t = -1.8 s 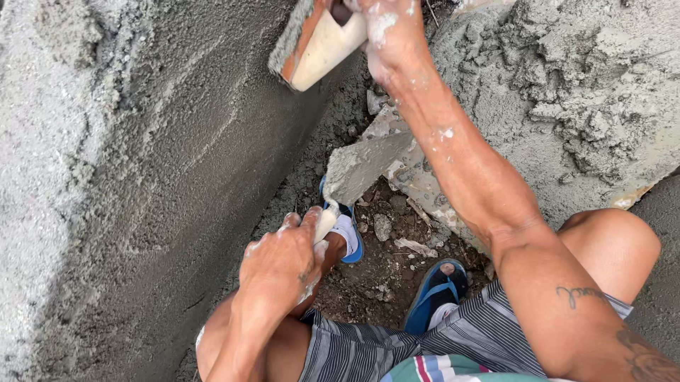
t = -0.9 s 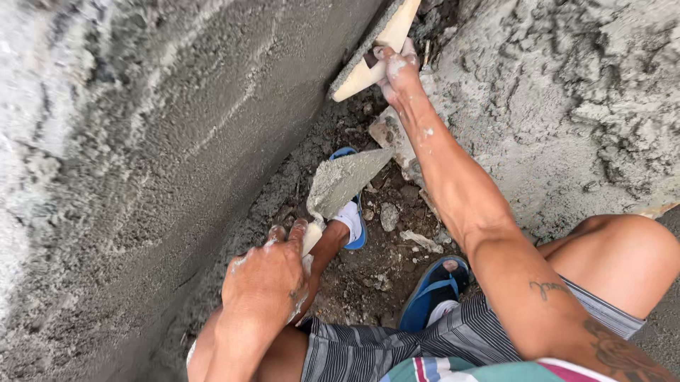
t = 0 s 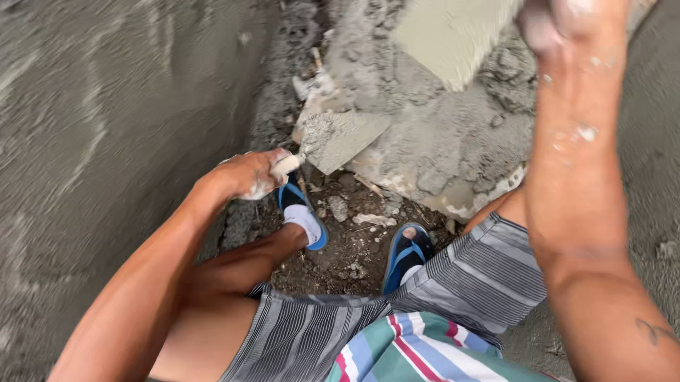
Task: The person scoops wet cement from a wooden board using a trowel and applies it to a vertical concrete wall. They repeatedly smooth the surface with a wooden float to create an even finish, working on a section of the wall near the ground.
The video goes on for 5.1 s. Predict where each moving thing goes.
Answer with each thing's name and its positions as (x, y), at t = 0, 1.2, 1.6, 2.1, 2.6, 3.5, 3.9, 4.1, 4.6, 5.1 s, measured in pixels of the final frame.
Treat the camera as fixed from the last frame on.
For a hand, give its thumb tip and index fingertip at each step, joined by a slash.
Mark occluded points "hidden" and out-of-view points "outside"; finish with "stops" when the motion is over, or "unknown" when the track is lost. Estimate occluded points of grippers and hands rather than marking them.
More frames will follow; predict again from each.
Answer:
pointed metal trowel with pale handle: (329, 143) (545, 193) (512, 152) (474, 118) (370, 87) (266, 181) (263, 182) (260, 176) (251, 164) (259, 169)
wooden plastering float: (462, 23) outside outside (506, 149) (459, 93) (292, 57) (268, 44) (259, 38) (219, 25) (222, 13)
left hand: (283, 187)/(288, 159) (516, 228)/(503, 220) (485, 176)/(469, 166) (408, 186)/(422, 140) (311, 175)/(326, 128) (234, 257)/(235, 224) (232, 258)/(232, 224) (236, 250)/(232, 217) (249, 217)/(230, 207) (252, 225)/(235, 209)
right hand: outside outside outside (508, 149)/(486, 134) (433, 78)/(413, 69) (298, 40)/(301, 22) (274, 33)/outside (267, 29)/outside outside outside

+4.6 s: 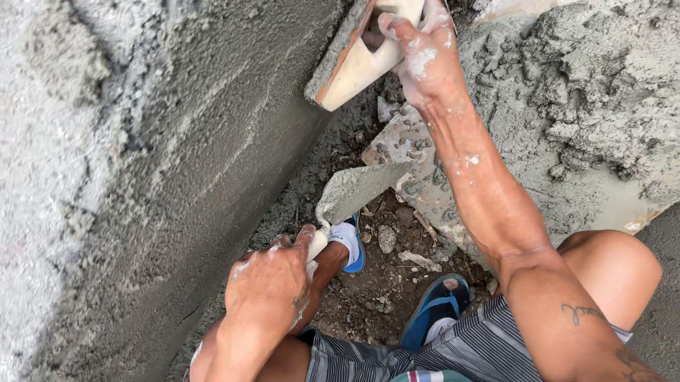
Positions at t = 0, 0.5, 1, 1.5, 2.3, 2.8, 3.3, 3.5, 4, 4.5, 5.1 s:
pointed metal trowel with pale handle: (345, 195) (350, 202) (335, 201) (347, 201) (449, 250) (536, 195) (599, 219) (590, 217) (361, 185) (352, 230) (358, 243)
wooden plastering float: (359, 42) (379, 41) (382, 61) (350, 53) outside outside (577, 231) (592, 224) (534, 145) (374, 74) (331, 66)
left hand: (333, 254)/(307, 229) (331, 261)/(309, 231) (336, 258)/(301, 242) (328, 261)/(308, 229) (396, 254)/(388, 238) (501, 206)/(494, 185) (505, 244)/(539, 219) (479, 250)/(536, 231) (324, 283)/(318, 229) (316, 301)/(313, 261) (308, 319)/(323, 265)
right hand: (385, 23)/outside (451, 7)/outside (384, 66)/(390, 40) (372, 39)/(376, 20) outside outside (569, 240)/(551, 214) (558, 224)/(538, 194) (537, 144)/(503, 105) (398, 62)/(405, 11) (377, 19)/(391, 24)

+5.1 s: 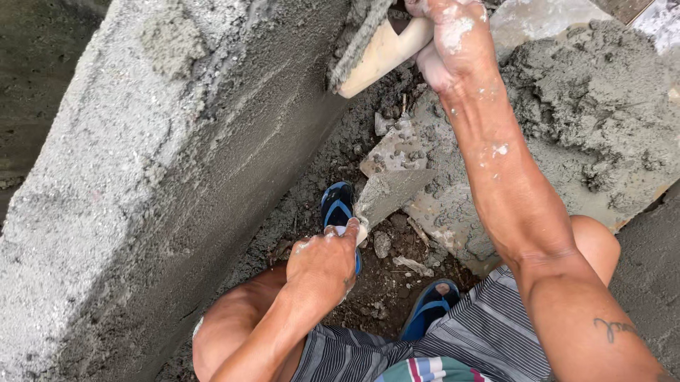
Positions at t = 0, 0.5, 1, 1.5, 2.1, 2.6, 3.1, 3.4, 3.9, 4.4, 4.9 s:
pointed metal trowel with pale handle: (382, 196) (392, 192) (403, 192) (383, 206) (394, 217) (395, 216) (384, 219) (381, 220) (388, 209) (384, 217) (376, 184)
wooden plastering float: (374, 32) (300, 36) (211, 40) (423, 60) (376, 48) (305, 69) (344, 95) (354, 78) (245, 134) (337, 66) (516, 135)
left hand: (338, 263)/(349, 218) (352, 251)/(361, 211) (367, 229)/(375, 204) (361, 251)/(364, 230) (364, 265)/(369, 233) (378, 257)/(380, 236) (361, 261)/(361, 249) (358, 260)/(360, 237) (359, 258)/(359, 252) (357, 256)/(360, 234) (345, 235)/(328, 224)

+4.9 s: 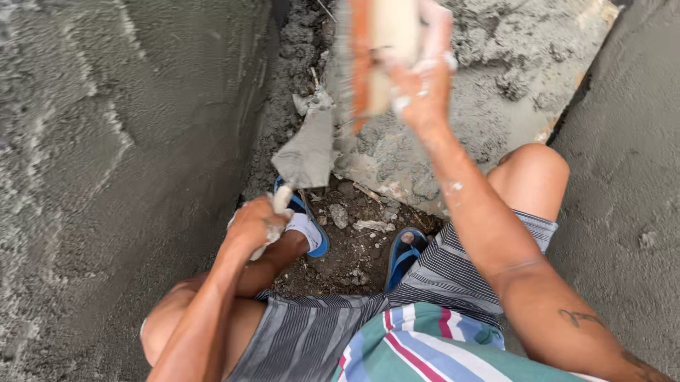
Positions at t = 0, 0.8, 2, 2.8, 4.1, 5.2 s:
pointed metal trowel with pale handle: (305, 157) (450, 95) hidden (478, 87) (499, 128) (473, 175)
wooden plastering float: (377, 53) (404, 136) (381, 45) (416, 92) (408, 105) (344, 112)
left hand: (291, 215)/(276, 211) (413, 153)/(416, 152) (378, 51)/(372, 41) (408, 104)/(408, 92) (401, 109)/(404, 97) (344, 113)/(343, 101)
right hand: (387, 55)/(416, 15) (438, 172)/(430, 157) (490, 140)/(498, 138) (480, 132)/(493, 133) (493, 178)/(506, 173) (477, 221)/(487, 204)

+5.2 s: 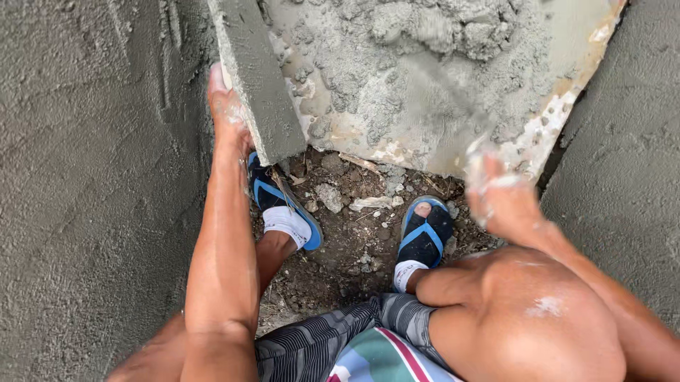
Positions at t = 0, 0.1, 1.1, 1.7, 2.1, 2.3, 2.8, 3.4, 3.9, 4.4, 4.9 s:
pointed metal trowel with pale handle: (457, 111) (379, 124) (456, 41) (485, 15) (490, 20) (479, 56) (452, 88) (482, 24) outside outside outside
wooden plastering float: (255, 74) (260, 79) (355, 38) (352, 50) (357, 47) (354, 50) (354, 52) (352, 55) (355, 15) (356, 12) (359, 17)
left hand: (255, 75)/(247, 60) (256, 80)/(248, 64) (355, 40)/(348, 23) (347, 55)/(345, 38) (345, 62)/(341, 34) (340, 62)/(333, 34) (344, 64)/(345, 43) (338, 69)/(339, 47) (346, 24)/(342, 17) (356, 31)/(349, 18) (356, 31)/(350, 18)
right hand: (473, 175)/(484, 147) (427, 185)/(419, 159) (464, 114)/(478, 89) (491, 92)/(516, 87) (485, 77)/(479, 81) (481, 134)/(496, 116) (472, 160)/(480, 124) (498, 110)/(515, 100) (488, 2)/outside (464, 4)/outside (548, 54)/(569, 48)

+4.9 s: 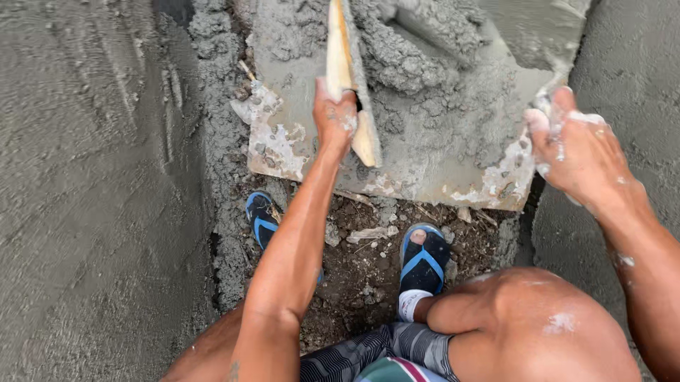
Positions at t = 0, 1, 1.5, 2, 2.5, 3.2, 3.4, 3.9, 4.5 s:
pointed metal trowel with pale handle: (542, 42) (449, 22) (393, 10) (451, 41) (342, 117) (418, 24) (426, 36) (454, 19) (197, 152)
wooden plastering float: (351, 76) (481, 81) (510, 53) (654, 27) outside (588, 23) (568, 35) (467, 14) (268, 47)
left hand: (349, 89)/(341, 77) (477, 132)/(484, 105) (502, 122)/(497, 87) (459, 129)/(420, 71) (362, 182)/(333, 164) (445, 102)/(417, 76) (440, 128)/(413, 98) (376, 171)/(380, 121) (245, 278)/(197, 230)
right hand: (530, 118)/(548, 110) (520, 132)/(503, 109) (542, 100)/(522, 86) (607, 48)/(613, 7) (590, 43)/outside (558, 79)/(583, 39) (548, 72)/(541, 55) (466, 21)/(420, 21) (275, 38)/(264, 40)

